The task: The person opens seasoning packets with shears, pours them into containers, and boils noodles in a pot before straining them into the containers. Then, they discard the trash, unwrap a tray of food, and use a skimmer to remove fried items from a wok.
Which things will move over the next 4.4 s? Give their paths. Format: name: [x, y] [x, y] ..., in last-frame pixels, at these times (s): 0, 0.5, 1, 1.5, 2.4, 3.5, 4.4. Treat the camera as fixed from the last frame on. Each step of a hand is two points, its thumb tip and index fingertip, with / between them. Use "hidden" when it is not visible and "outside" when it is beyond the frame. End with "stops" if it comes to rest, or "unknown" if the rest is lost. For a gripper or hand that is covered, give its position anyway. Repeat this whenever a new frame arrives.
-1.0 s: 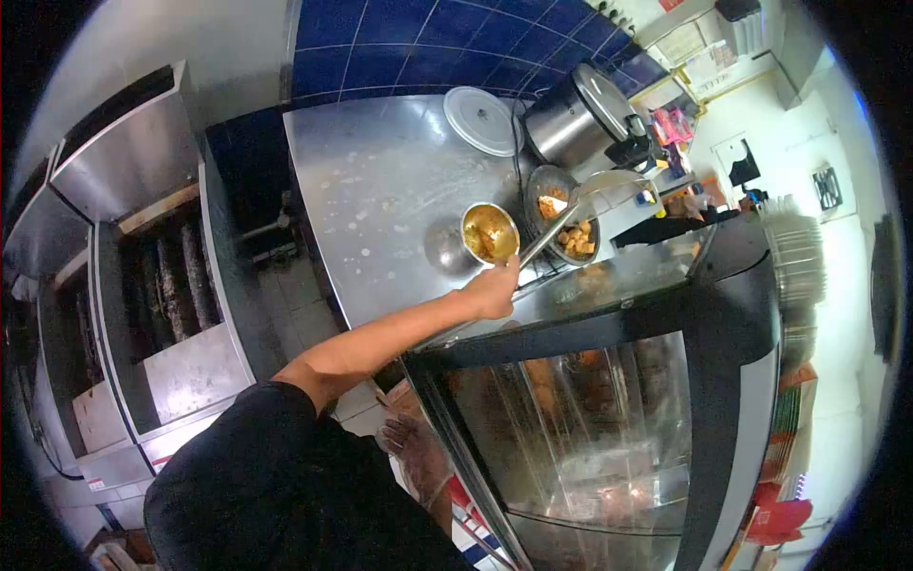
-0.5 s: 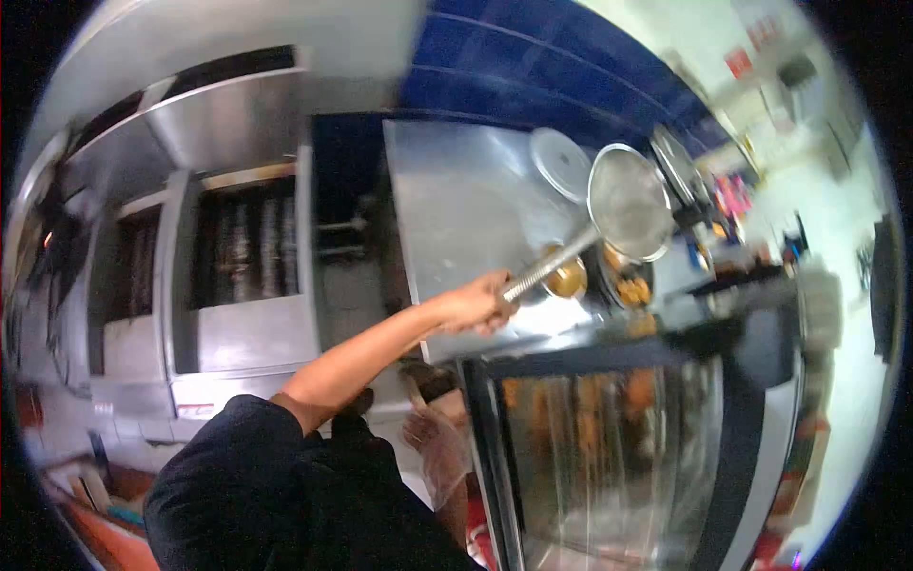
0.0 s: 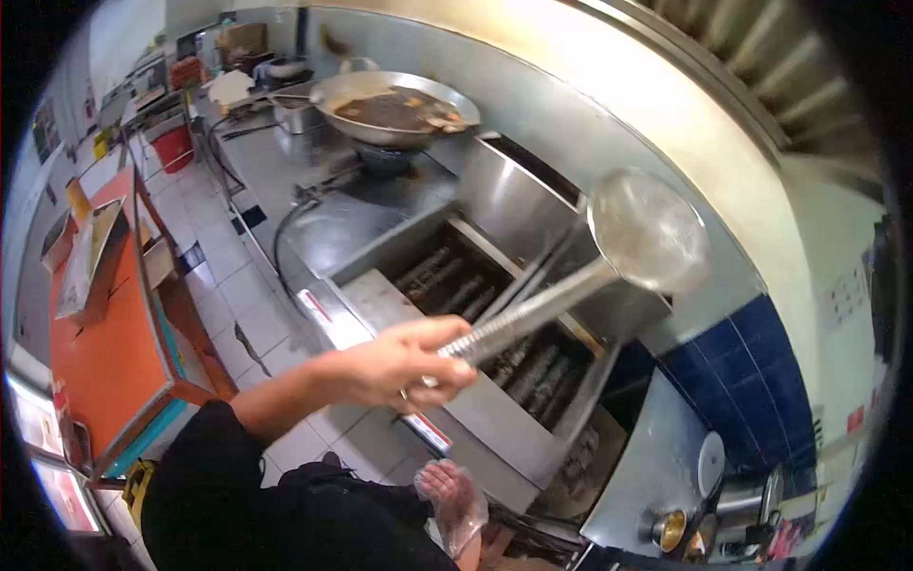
long-handled metal mesh skimmer: [599, 273] [293, 46] [300, 55] [311, 67] [324, 69] [330, 70] [317, 69]
left hand: [468, 372]/[483, 353] [258, 86]/[256, 81] [258, 56]/[259, 57] [282, 65]/[282, 67] [284, 72]/[284, 73] [281, 65]/[287, 68] [295, 72]/[294, 78]
right hand: [459, 468]/[442, 458] [332, 335]/[318, 334] [310, 213]/[302, 219] [275, 191]/[274, 196] [277, 197]/[278, 203] [291, 198]/[292, 204] [241, 170]/[244, 176]

